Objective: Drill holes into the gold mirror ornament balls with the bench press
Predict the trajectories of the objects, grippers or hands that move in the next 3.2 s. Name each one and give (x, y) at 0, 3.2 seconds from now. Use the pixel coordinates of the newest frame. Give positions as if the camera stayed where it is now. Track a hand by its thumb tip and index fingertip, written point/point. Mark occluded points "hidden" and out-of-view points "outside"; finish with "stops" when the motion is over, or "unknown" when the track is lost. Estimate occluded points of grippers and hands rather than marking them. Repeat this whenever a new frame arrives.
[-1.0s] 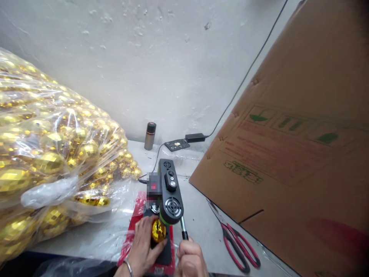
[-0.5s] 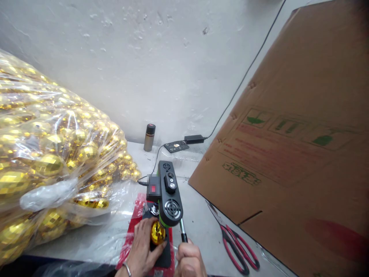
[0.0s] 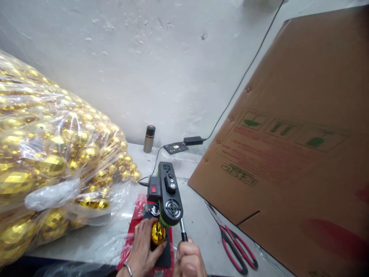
drill press lever with black grip: (184, 237) (189, 243)
left hand: (161, 240)/(156, 221) (133, 222)/(134, 220)
right hand: (189, 259)/(176, 272) (194, 239)/(180, 259)

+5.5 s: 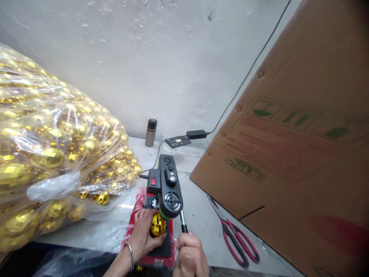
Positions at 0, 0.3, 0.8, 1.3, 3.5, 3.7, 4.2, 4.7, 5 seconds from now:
gold mirror ornament ball: hidden hidden hidden hidden (129, 212) (138, 216) (152, 223) (149, 220) (149, 219)
drill press lever with black grip: hidden (185, 230) (184, 231) (184, 231) hidden (190, 238) (194, 234) stops
left hand: (162, 233)/(160, 216) (162, 233)/(160, 217) (161, 232)/(159, 217) (162, 232)/(159, 217) (129, 208)/(131, 201) (140, 214)/(141, 204) (157, 230)/(155, 212) (152, 226)/(149, 210) (151, 224)/(150, 210)

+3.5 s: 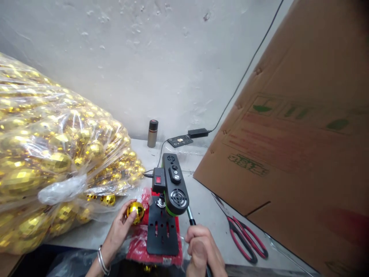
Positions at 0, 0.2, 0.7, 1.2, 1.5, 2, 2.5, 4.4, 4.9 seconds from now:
gold mirror ornament ball: (135, 212) (144, 216) (158, 223) (156, 220) (155, 219) (163, 225) (164, 225) (165, 224) (161, 246)
drill press lever with black grip: hidden (197, 234) (201, 230) (201, 230) (201, 229) (201, 228) hidden (185, 230) (189, 231)
left hand: (135, 209)/(136, 201) (146, 214)/(146, 204) (163, 230)/(161, 212) (159, 226)/(155, 210) (158, 224)/(155, 210) (168, 231)/(165, 213) (167, 232)/(166, 216) (168, 230)/(165, 218) (151, 241)/(148, 216)

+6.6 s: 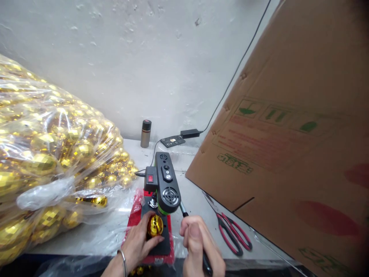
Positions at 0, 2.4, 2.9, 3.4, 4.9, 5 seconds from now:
gold mirror ornament ball: (155, 225) (157, 224) (157, 224) (157, 224) (153, 238) (151, 251)
drill press lever with black grip: (192, 231) hidden (183, 227) (183, 227) (193, 233) (188, 230)
left hand: (159, 236)/(156, 214) (159, 234)/(156, 216) (159, 234)/(156, 216) (160, 235)/(156, 216) (154, 254)/(153, 225) (145, 256)/(146, 227)

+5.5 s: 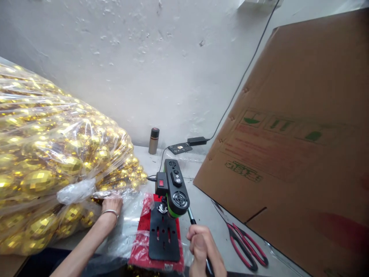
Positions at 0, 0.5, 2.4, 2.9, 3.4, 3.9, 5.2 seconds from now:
gold mirror ornament ball: (122, 202) (128, 201) (167, 225) (167, 224) (167, 223) (166, 223) outside
left hand: (127, 200)/(124, 195) (132, 202)/(128, 208) (168, 238)/(167, 222) (168, 241)/(167, 224) (167, 242)/(168, 225) (168, 242)/(168, 225) (137, 227)/(137, 210)

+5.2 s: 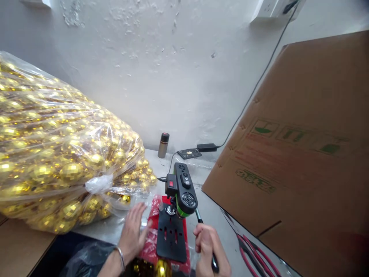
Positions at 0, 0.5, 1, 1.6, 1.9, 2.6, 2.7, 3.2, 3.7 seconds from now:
gold mirror ornament ball: (125, 200) (129, 199) (156, 216) (165, 224) (169, 226) (172, 230) stops
drill press lever with black grip: (205, 236) (205, 238) (211, 231) (211, 234) (211, 235) (212, 232) (211, 235) (205, 232) (200, 230)
left hand: (146, 224)/(146, 209) (132, 203)/(134, 193) (160, 211)/(157, 206) (169, 229)/(164, 213) (171, 232)/(165, 216) (175, 237)/(171, 219) (175, 238)/(171, 220) stops
right hand: (205, 231)/(194, 239) (203, 231)/(193, 240) (207, 217)/(199, 235) (207, 223)/(199, 236) (206, 224)/(198, 238) (207, 223)/(198, 235) (208, 227)/(197, 238) unknown

